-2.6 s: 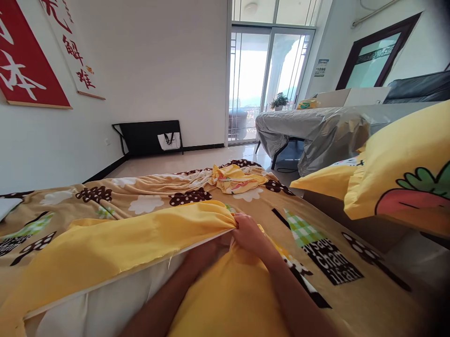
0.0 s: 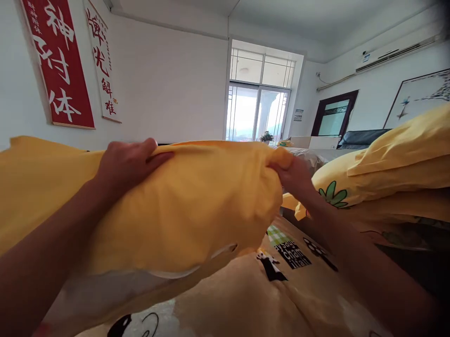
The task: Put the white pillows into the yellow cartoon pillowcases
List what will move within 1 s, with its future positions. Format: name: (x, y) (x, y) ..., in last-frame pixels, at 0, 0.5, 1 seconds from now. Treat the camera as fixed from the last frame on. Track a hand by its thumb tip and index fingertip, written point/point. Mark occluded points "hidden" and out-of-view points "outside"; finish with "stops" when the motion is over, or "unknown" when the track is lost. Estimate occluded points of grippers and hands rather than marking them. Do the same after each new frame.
yellow cartoon pillowcase: (148, 211) (137, 232) (140, 230)
left hand: (169, 159)/(148, 161) (163, 191)/(161, 194) (235, 186)/(221, 185)

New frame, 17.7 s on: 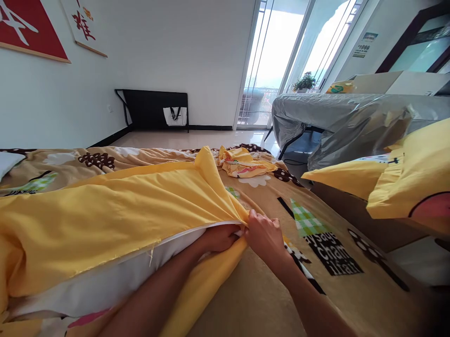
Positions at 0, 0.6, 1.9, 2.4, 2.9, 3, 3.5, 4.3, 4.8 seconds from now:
left hand: (239, 235)/(245, 238) (234, 238)/(245, 236) (239, 237)/(244, 240) (238, 240)/(240, 247) (229, 227)/(236, 226) (225, 219)/(231, 215) (231, 218)/(232, 212) unknown
right hand: (252, 226)/(249, 222) (246, 222)/(244, 222) (240, 219)/(240, 223) (232, 216)/(233, 213) (235, 213)/(234, 205) (236, 213)/(236, 205) (237, 211)/(236, 203) (232, 214)/(233, 206) (236, 217)/(234, 211)

